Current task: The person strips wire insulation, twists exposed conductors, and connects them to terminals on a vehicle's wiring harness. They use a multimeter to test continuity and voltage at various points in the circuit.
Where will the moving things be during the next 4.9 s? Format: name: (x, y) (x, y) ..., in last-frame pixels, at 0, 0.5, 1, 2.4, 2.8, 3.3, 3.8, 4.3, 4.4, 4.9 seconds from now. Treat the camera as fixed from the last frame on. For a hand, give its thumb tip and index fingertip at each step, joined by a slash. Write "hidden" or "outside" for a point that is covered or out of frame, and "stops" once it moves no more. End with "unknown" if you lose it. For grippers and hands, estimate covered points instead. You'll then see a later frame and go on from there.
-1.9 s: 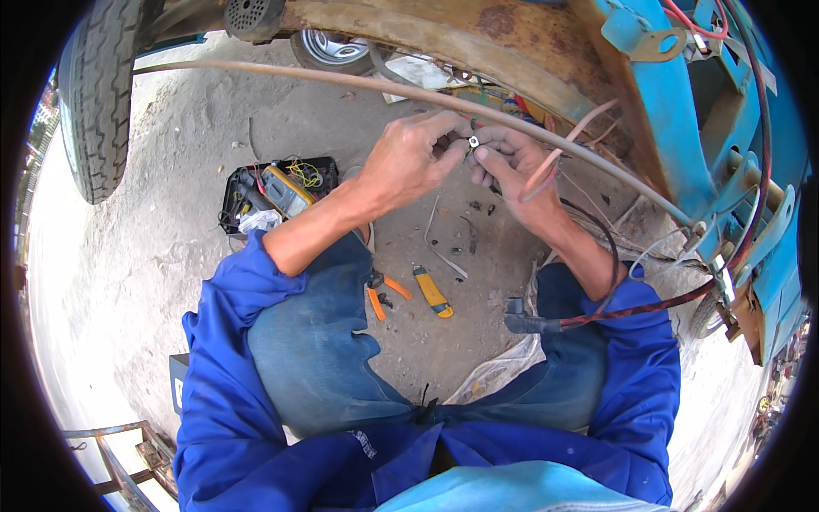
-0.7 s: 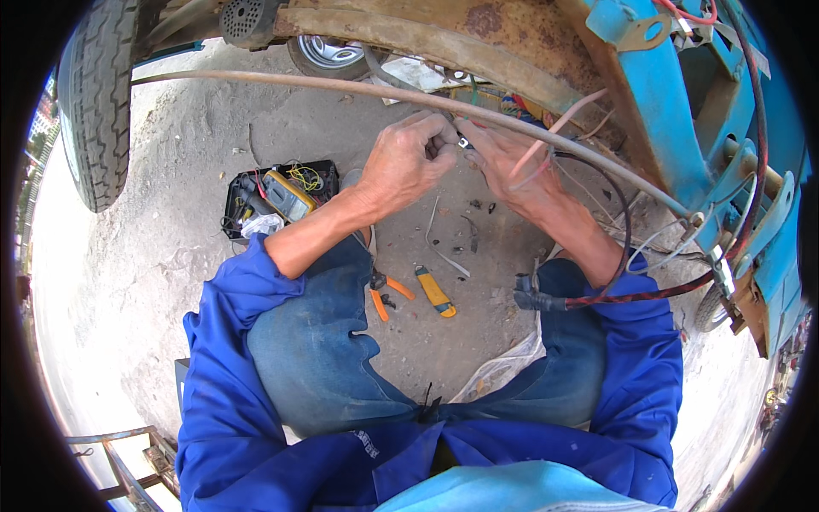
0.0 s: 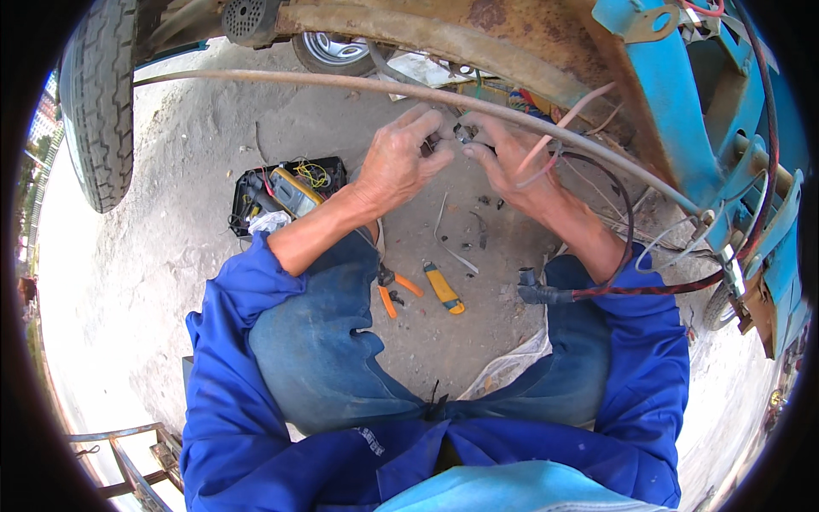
black cable with metal terminal: (476, 138) (455, 133) (448, 125) (455, 130) stops
left hand: (446, 149)/(439, 138) (430, 141)/(428, 134) (423, 138)/(420, 127) (426, 136)/(423, 137) (427, 135)/(424, 135) (427, 136)/(422, 133) (427, 134)/(423, 128) stops
right hand: (472, 151)/(471, 124) (462, 139)/(450, 120) (443, 129)/(451, 120) (449, 136)/(442, 119) stops

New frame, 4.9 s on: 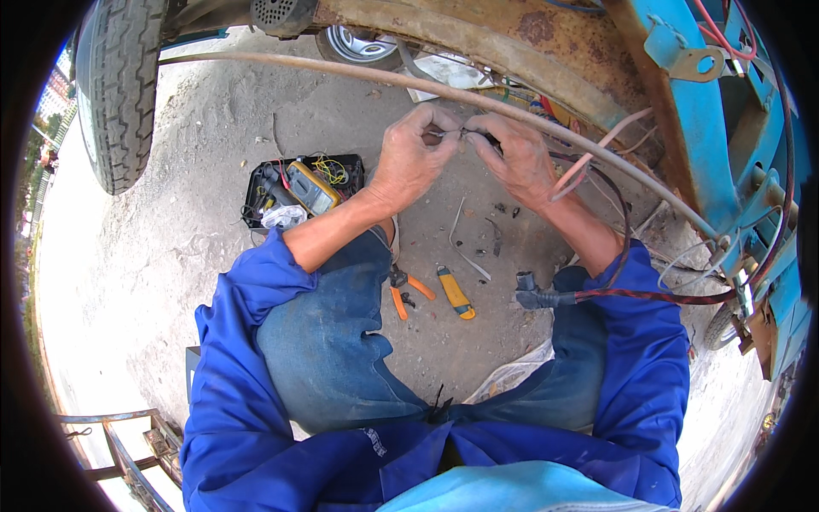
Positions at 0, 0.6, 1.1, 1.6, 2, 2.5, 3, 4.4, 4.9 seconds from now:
black cable with metal terminal: (486, 136) (475, 141) (481, 133) (483, 139) (485, 135) (493, 131) (484, 141) (476, 152) (481, 148)
left hand: (455, 136)/(452, 127) (448, 134)/(443, 128) (451, 134)/(444, 128) (451, 133)/(452, 131) (452, 121)/(459, 122) (454, 131)/(461, 123) (455, 139)/(451, 133) (454, 153)/(447, 157) (450, 151)/(447, 146)
right hand: (477, 141)/(474, 125) (475, 147)/(465, 122) (472, 136)/(470, 123) (473, 142)/(472, 131) (474, 139)/(472, 128) (476, 138)/(479, 129) (481, 146)/(480, 134) stops

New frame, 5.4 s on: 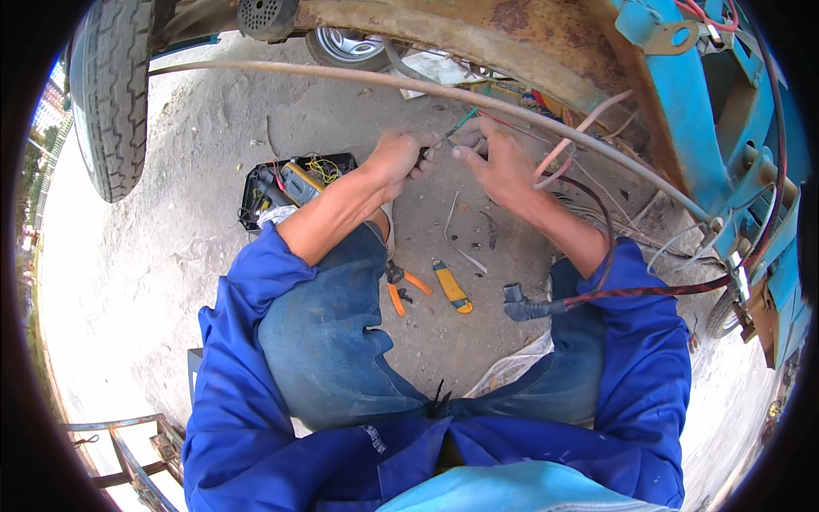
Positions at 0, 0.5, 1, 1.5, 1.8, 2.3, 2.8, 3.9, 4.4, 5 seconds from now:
black cable with metal terminal: (479, 148) (465, 135) (459, 134) (460, 135) (463, 132) (464, 138) (470, 132) (477, 140) (501, 155) (501, 155)
thin green wire: (461, 123) (474, 114) hidden hidden hidden (472, 114) hidden (490, 90) (474, 117) (488, 119)
left hand: (435, 136)/(436, 147) (438, 142)/(432, 147) (430, 144)/(425, 141) (435, 147)/(427, 142) (430, 143)/(426, 133) (438, 142)/(433, 149) (435, 142)/(428, 135) (451, 141)/(442, 130) (445, 131)/(443, 142) (450, 119)/(456, 143)
right hand: (461, 153)/(465, 134) (463, 143)/(459, 128) (460, 142)/(453, 129) (458, 142)/(454, 128) (457, 138)/(456, 130) (457, 141)/(453, 132) (459, 137)/(460, 130) (471, 145)/(470, 125) (490, 197)/(475, 184) (513, 223)/(508, 213)

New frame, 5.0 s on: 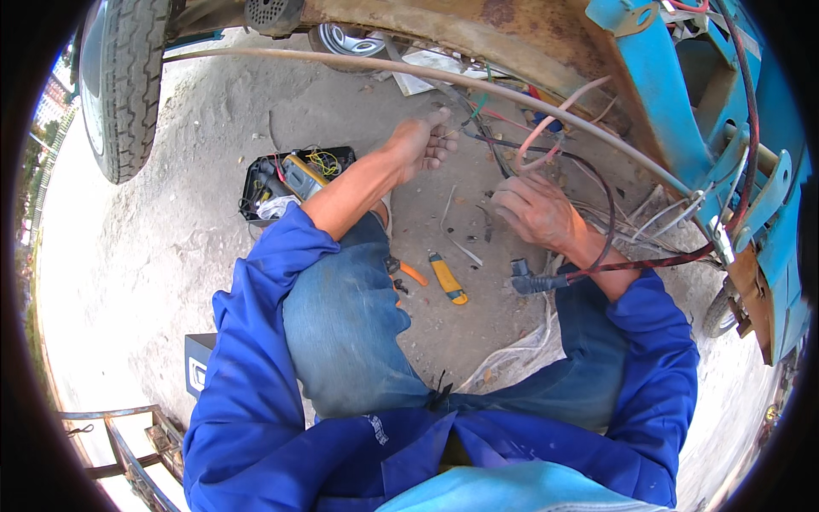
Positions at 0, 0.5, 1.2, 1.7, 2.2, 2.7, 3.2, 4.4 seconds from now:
yellow multimeter: (303, 177) (303, 177) (303, 177) (304, 182) (313, 185) (297, 171) (242, 162) (129, 219)
red test probe with lead: hidden hidden (243, 285) (243, 285) (243, 285) (243, 285) (243, 285) (236, 307)
black test probe with lead: hidden hidden (273, 281) (273, 281) (273, 281) (273, 281) (273, 281) (259, 297)
left hand: (446, 113)/(452, 136) (470, 125)/(474, 138) (449, 122)/(450, 129) (309, 195)/(302, 178) (299, 172)/(307, 154) (274, 169)/(277, 152) (232, 182)/(212, 167) (154, 233)/(151, 231)
right hand: (506, 212)/(501, 202) (526, 223)/(523, 210) (547, 223)/(541, 211) (557, 256)/(555, 252) (561, 265)/(555, 267) (546, 275)/(544, 274) (542, 300)/(544, 291) (513, 385)/(507, 367)

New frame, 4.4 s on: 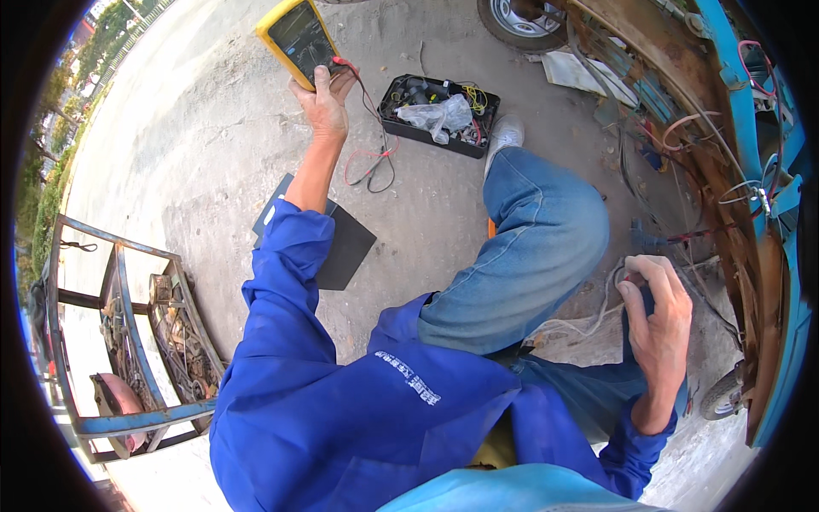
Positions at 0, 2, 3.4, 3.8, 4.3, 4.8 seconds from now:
yellow multimeter: (302, 41) hidden (478, 88) (483, 98) stops
red test probe with lead: (365, 166) (700, 398) (611, 360) (565, 327) (556, 298) (559, 295)
black test probe with lead: (380, 174) (683, 401) (616, 373) (568, 338) (557, 313) (555, 313)
right hand: (628, 289)/(634, 265) (763, 398)/(766, 395) (641, 353)/(642, 340) (616, 302)/(619, 282) (593, 274)/(598, 257) (581, 272)/(586, 256)

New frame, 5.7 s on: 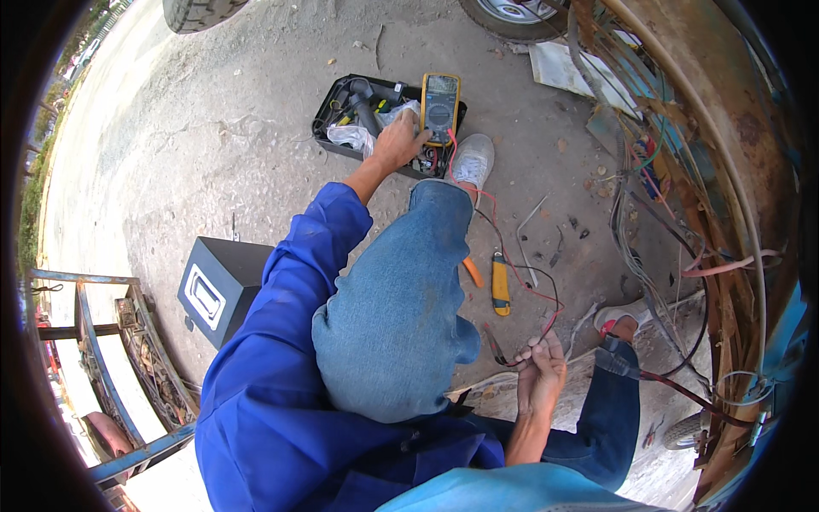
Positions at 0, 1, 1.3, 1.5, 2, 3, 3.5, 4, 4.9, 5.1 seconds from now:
red test probe with lead: (494, 346) (549, 345) (565, 341) (547, 370) (568, 340) (588, 315) (522, 392) (522, 392) (522, 392) (490, 384)
black test probe with lead: (499, 353) (516, 313) (524, 286) (503, 318) (529, 292) (547, 320) (544, 317) (580, 354) (584, 378) (586, 384)
left hand: (428, 133)/(412, 121) (496, 203)/(495, 188) (507, 311)/(540, 275) (494, 328)/(491, 320) (542, 294)/(520, 286) (562, 268)/(548, 263) (507, 306)/(532, 297) (492, 223)/(497, 219) (461, 295)/(462, 289) (424, 320)/(436, 315)
right hand: (536, 346)/(544, 327) (579, 302)/(587, 289) (587, 290)/(592, 283) (576, 295)/(581, 289) (503, 305)/(507, 287) (537, 311)/(542, 307) (535, 309)/(539, 305) (568, 344)/(573, 339) (578, 376)/(583, 368) (583, 379)/(584, 376)

